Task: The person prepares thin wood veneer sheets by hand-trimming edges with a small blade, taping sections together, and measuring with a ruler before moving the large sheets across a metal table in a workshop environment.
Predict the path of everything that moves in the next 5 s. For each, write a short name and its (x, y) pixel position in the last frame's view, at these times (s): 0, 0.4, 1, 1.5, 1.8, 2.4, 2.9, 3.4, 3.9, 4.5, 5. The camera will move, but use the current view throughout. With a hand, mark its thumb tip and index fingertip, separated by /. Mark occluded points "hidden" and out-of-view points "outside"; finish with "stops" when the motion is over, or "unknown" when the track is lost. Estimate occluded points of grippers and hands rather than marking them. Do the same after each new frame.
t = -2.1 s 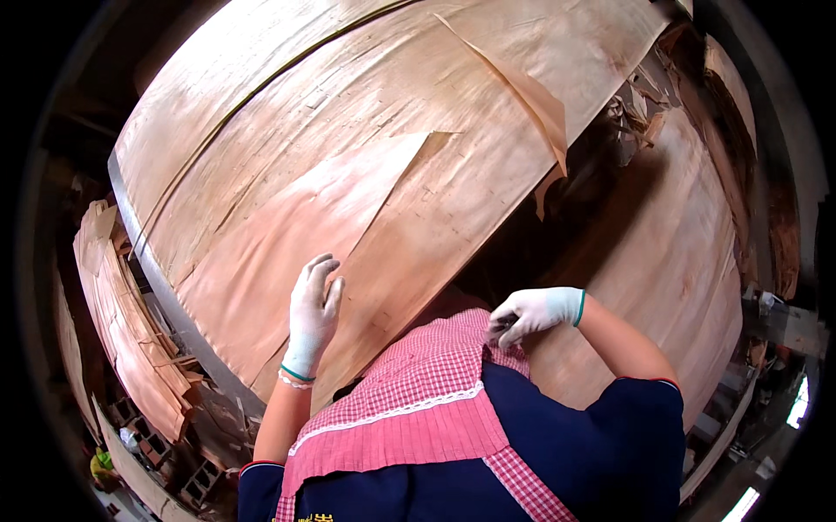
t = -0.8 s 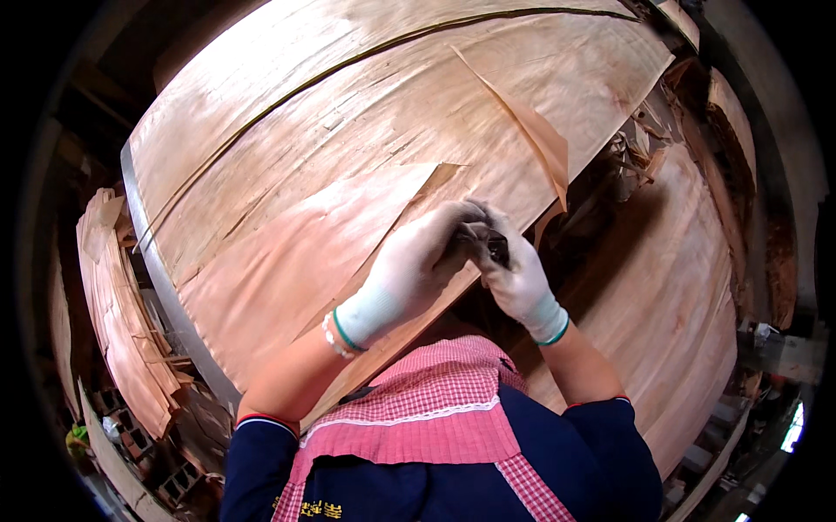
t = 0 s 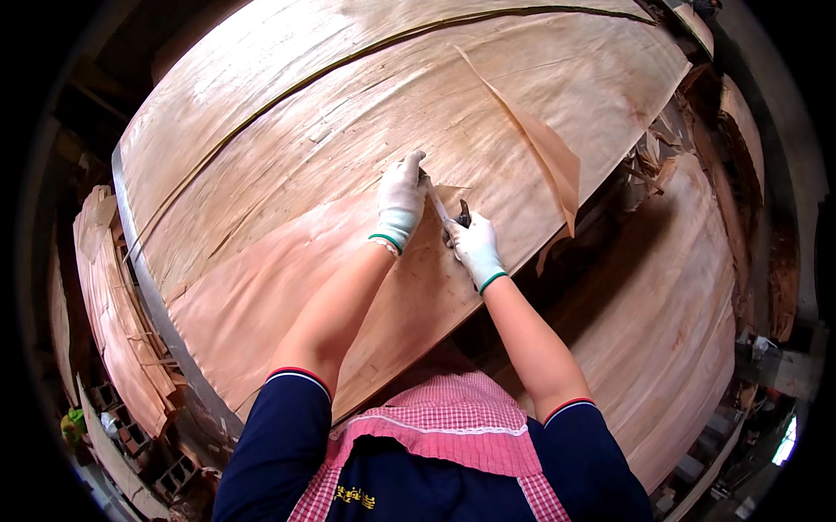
small dark-handled trimming knife: (461, 218) (458, 209) (414, 323) (257, 373) (270, 379) (296, 385) (254, 383) (206, 330) (197, 314) (202, 320) (200, 320)
large tan veneer sheet: (372, 130) (372, 130) (372, 130) (372, 130) (372, 130) (372, 130) (372, 130) (372, 130) (372, 130) (298, 146) (292, 149)
short white tape strip: (438, 205) (440, 203) (404, 325) (256, 380) (255, 379) (253, 377) (251, 375) (208, 323) (198, 312) stops
small pointed veneer scrap: hidden hidden hidden hidden hidden hidden (227, 253) (189, 303) (217, 305) (213, 305) (209, 305)
left hand: (426, 178)/(423, 155) (432, 196)/(426, 171) (323, 373)/(308, 361) (254, 403)/(239, 389) (259, 406)/(252, 387) (285, 388)/(281, 366) (186, 284)/(182, 278) (159, 321)/(160, 319) (165, 300)/(168, 296) (180, 287)/(181, 288) (185, 281)/(187, 281)
right hand: (448, 221)/(451, 226) (459, 209)/(465, 209) (404, 328)/(408, 328) (256, 385)/(264, 378) (270, 388)/(279, 385) (286, 385)/(293, 390) (245, 380)/(251, 376) (198, 325)/(203, 327) (190, 312)/(196, 315) (194, 319)/(201, 323) (193, 319)/(200, 324)

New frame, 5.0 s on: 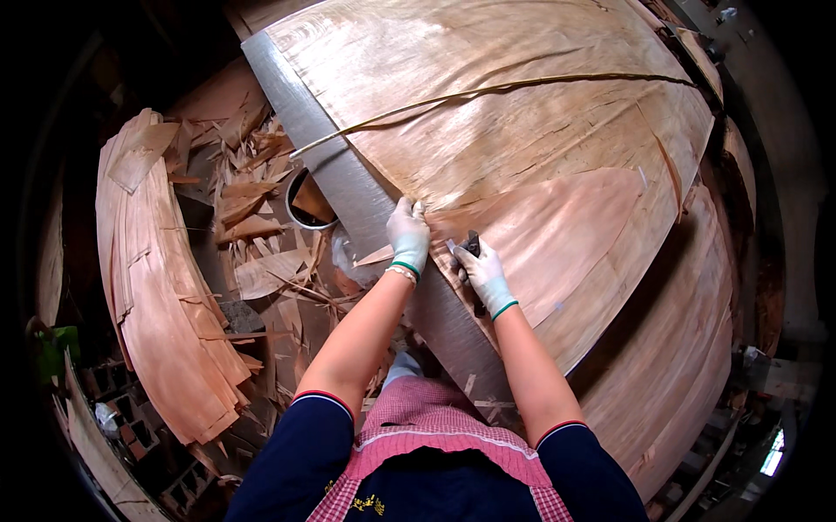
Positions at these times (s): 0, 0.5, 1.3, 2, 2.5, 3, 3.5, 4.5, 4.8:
small dark-handled trimming knife: (470, 247) (468, 248) (472, 248) (464, 207) (407, 241) (353, 259) (332, 358) (350, 295) (364, 332)
short white tape strip: (451, 245) (453, 260) (454, 250) (451, 228) (449, 213) stops
small pointed veneer scrap: (375, 256) (367, 258) (355, 261) (366, 262) (377, 263) (376, 258) (375, 253) hidden hidden
left hand: (420, 203)/(414, 205) (421, 213)/(422, 215) (411, 199)/(411, 207) (432, 224)/(444, 206) (416, 154)/(419, 141) (396, 155)/(392, 139) (328, 213)/(325, 208) (334, 293)/(339, 292) (328, 355)/(335, 340)
right hand: (453, 246)/(459, 253) (452, 245)/(458, 253) (454, 249)/(456, 252) (450, 208)/(457, 214) (393, 240)/(401, 226) (344, 263)/(357, 235) (335, 358)/(336, 349) (336, 288)/(338, 288) (352, 328)/(353, 314)

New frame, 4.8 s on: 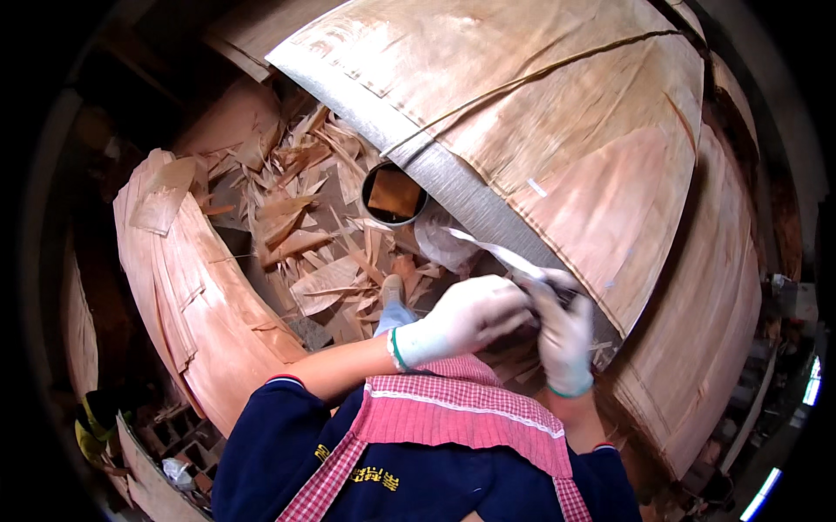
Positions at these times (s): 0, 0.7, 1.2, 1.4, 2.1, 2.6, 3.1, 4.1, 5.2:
small dark-handled trimming knife: (549, 292) (618, 336) (496, 296) (505, 307) (426, 209) (360, 210) (521, 249) (620, 147) (660, 198)
long white tape strip: (503, 256) (552, 334) (481, 289) (463, 277) (256, 254) (165, 242) (502, 243) (628, 179) (653, 229)
left hand: (519, 321)/(526, 306) (507, 355)/(520, 310) (479, 290)/(477, 284) (414, 242)/(411, 242) (391, 195)/(389, 196) (215, 232)/(216, 232) (498, 223)/(500, 210) (619, 155)/(619, 140) (660, 199)/(664, 185)
right hand: (539, 292)/(532, 281) (596, 319)/(591, 307) (483, 291)/(495, 259) (501, 307)/(503, 299) (415, 204)/(417, 202) (355, 211)/(359, 208) (513, 248)/(514, 245) (615, 151)/(615, 154) (657, 200)/(656, 207)

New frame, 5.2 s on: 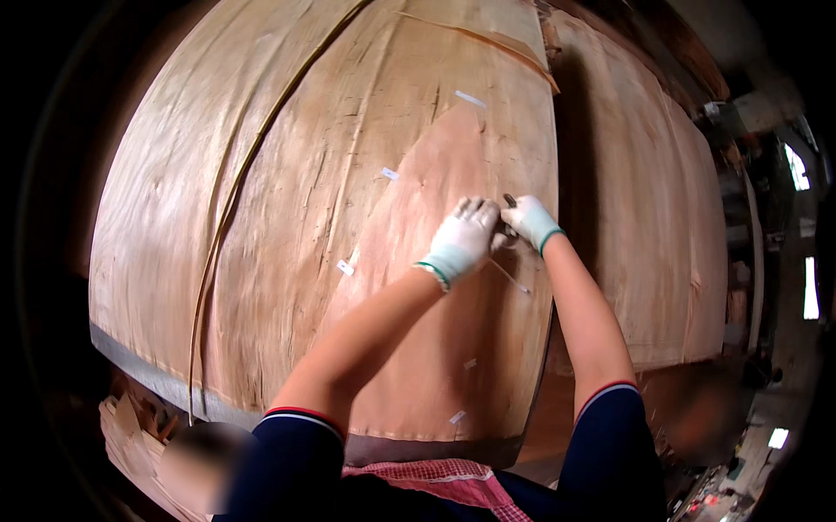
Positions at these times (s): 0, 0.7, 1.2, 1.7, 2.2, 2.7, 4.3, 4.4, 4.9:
small dark-handled trimming knife: (509, 205) (360, 282) (354, 227) (647, 320) (585, 392) (532, 438) (585, 468) stops
long white tape strip: (509, 274) (386, 323) (383, 269) (590, 267) hidden hidden hidden hidden hidden
left hand: (497, 233)/(496, 202) (346, 320)/(321, 285) (339, 271)/(325, 240) (223, 332)/(216, 315) (236, 402)/(228, 388) (257, 424)/(253, 408) (296, 409)/(297, 399) (297, 414)/(296, 402) (331, 452)/(333, 443)
right hand: (503, 214)/(509, 220) (356, 295)/(363, 294) (351, 241)/(355, 237) (666, 281)/(660, 265) outside (517, 432)/(516, 434) (648, 437)/(640, 426) (648, 438)/(641, 428) (658, 447)/(653, 431)

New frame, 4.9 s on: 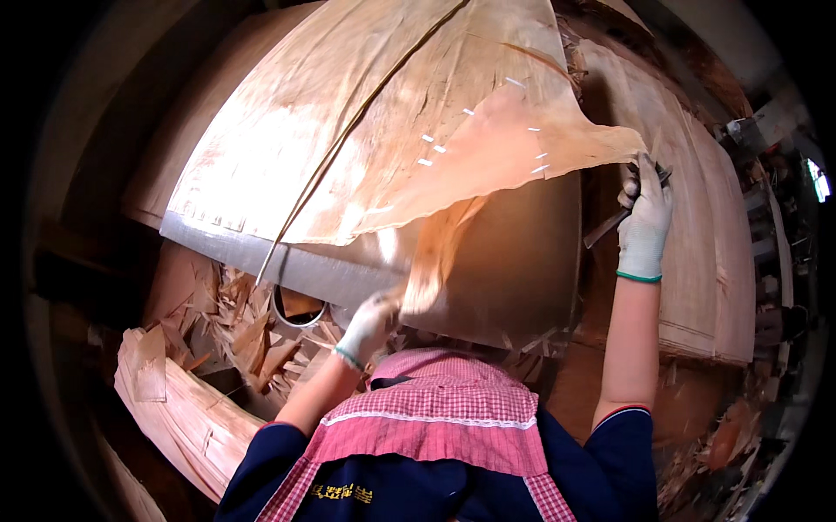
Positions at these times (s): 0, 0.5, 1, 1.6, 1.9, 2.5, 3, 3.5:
small dark-handled trimming knife: (619, 218) (607, 242) (317, 222) (137, 244) (102, 279) (130, 175) (144, 148) (194, 82)
large tan veneer sheet: (392, 111) (372, 105) (402, 73) stops
long tan veneer offcut: (438, 254) (324, 343) (241, 391) hidden hidden hidden hidden hidden
left hand: (397, 305)/(400, 299) (214, 397)/(215, 395) (210, 385)/(206, 379) (161, 337)/(166, 331) (145, 274)/(152, 264) (130, 216)/(137, 211) (191, 154)/(197, 154) (225, 95)/(231, 96)
right hand: (644, 157)/(638, 157) (647, 197)/(641, 203) (304, 158)/(321, 150) (128, 243)/(137, 243) (104, 278)/(98, 274) (129, 176)/(131, 174) (141, 149)/(146, 146) (190, 83)/(194, 81)

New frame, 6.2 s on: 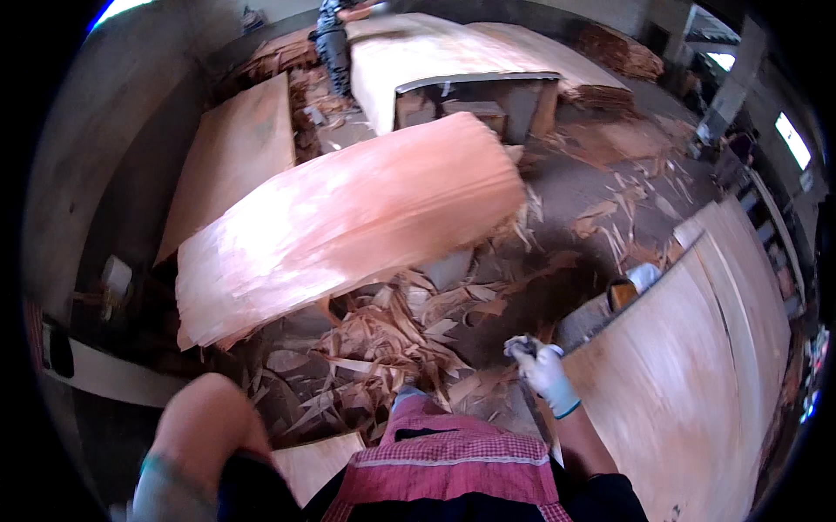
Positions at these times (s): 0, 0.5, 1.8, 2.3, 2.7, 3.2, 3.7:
small dark-handled trimming knife: (525, 348) (486, 318) (419, 216) (422, 227) (512, 186) (587, 491) hidden
pink veneer sheet: (359, 215) (347, 204) (330, 181) (305, 171) (320, 157) (526, 233) outside
right hand: (509, 351)/(504, 349) (478, 319)/(477, 319) (433, 187)/(429, 191) (445, 197)/(434, 202) (536, 164)/(528, 169) (720, 506)/(710, 499) unknown

